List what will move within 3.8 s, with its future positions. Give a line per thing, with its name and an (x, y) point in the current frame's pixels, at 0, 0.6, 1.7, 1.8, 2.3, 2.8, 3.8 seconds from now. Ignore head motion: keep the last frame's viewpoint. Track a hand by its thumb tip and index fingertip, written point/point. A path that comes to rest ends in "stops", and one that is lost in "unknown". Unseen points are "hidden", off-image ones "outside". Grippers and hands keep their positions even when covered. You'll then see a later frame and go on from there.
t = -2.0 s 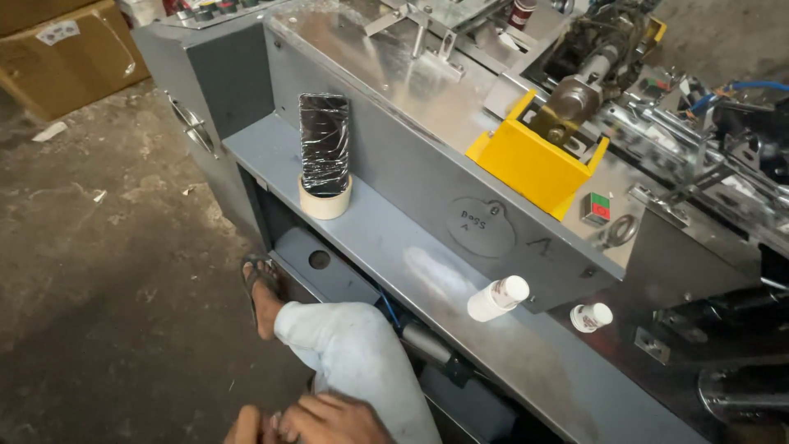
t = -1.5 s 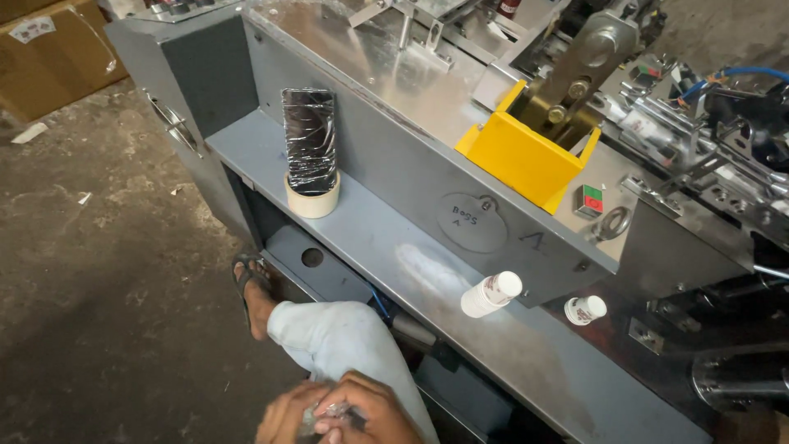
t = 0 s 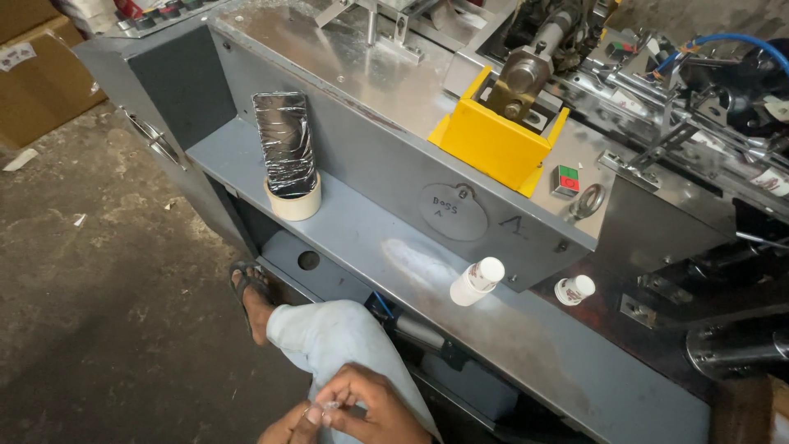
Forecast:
stack of paper cups in clear plastic sleeve: (328, 409) outside (313, 412) (308, 402) (317, 392) (310, 395) (316, 395)
left hand: (314, 405)/(324, 420) (343, 443)/(332, 385) (298, 414)/(291, 429) (294, 412)/(288, 418) (304, 424)/(313, 403) (308, 431)/(302, 419) (320, 419)/(290, 370)
right hand: (322, 415)/(324, 405) (348, 391)/(349, 386) (316, 414)/(314, 408) (314, 417)/(310, 413) (319, 409)/(320, 391) (320, 407)/(315, 398) (328, 390)/(328, 382)

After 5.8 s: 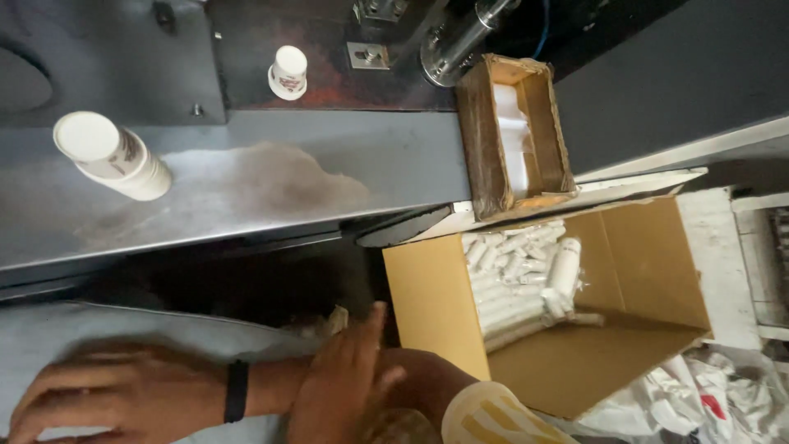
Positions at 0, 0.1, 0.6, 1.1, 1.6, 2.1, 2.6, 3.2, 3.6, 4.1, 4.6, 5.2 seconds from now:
tall stack of white paper cups: hidden hidden outside outside outside outside outside (372, 113) (363, 132) (300, 30) (239, 154) (198, 156)
left hand: (406, 374)/(387, 314) (393, 360)/(378, 320) (392, 333)/(381, 337) (402, 365)/(370, 345) (246, 351)/(221, 335) (312, 333)/(293, 320) (309, 337)/(292, 318) (316, 340)/(298, 333) (315, 338)/(297, 331) (314, 331)/(297, 330) (321, 346)/(300, 344) (315, 347)/(298, 343)
right hand: (97, 433)/(74, 424) outside/(62, 442) outside outside (401, 1)/outside outside outside (379, 117)/(362, 64) (332, 159)/(348, 120) (272, 69)/(300, 16) (216, 198)/(224, 142) (188, 178)/(185, 91)

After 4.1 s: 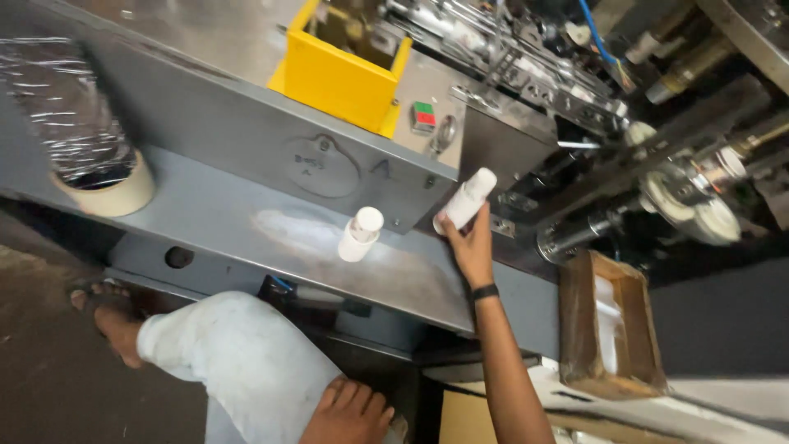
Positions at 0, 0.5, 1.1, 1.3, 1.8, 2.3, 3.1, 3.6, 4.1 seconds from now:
tall stack of white paper cups: (466, 201) (406, 254) (392, 247) stops
short stack of printed paper cups: hidden hidden hidden (419, 232) (442, 223) (443, 215) stops
clear plastic sleeve: hidden hidden hidden hidden hidden hidden (637, 317) (322, 394) (307, 410)
left hand: (389, 412)/(375, 404) (393, 425)/(376, 416) (391, 422)/(377, 413) (391, 420)/(378, 411) (391, 416)/(377, 409) (385, 419)/(370, 410) (385, 416)/(373, 405) (298, 385)/(308, 374) (266, 405)/(275, 400)
right hand: (443, 216)/(469, 194) (385, 274)/(403, 245) (387, 256)/(411, 214) (395, 252)/(423, 210) (438, 230)/(462, 214) (594, 280)/(608, 275) (656, 306)/(663, 320) outside outside

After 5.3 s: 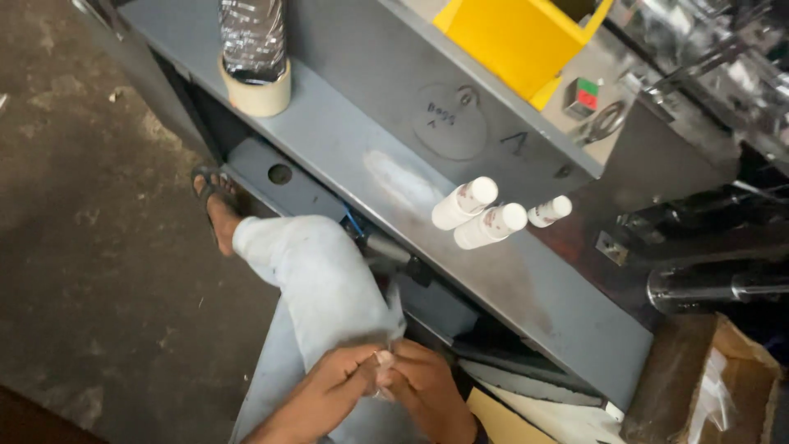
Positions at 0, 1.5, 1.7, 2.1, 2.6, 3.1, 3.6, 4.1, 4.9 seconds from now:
tall stack of white paper cups: (489, 227) (448, 331) (412, 333) (225, 332) outside (216, 401) (262, 207) hidden hidden
clear plastic sleeve: (391, 331) (448, 322) (412, 325) (228, 334) outside (216, 379) (258, 244) (258, 315) (260, 311)
left hand: (382, 363)/(384, 378) (417, 347)/(422, 324) (369, 344)/(374, 317) (220, 364)/(203, 336) (68, 423)/(54, 408) (204, 345)/(192, 330) (226, 309)/(215, 308) (263, 323)/(249, 311) (263, 323)/(252, 331)

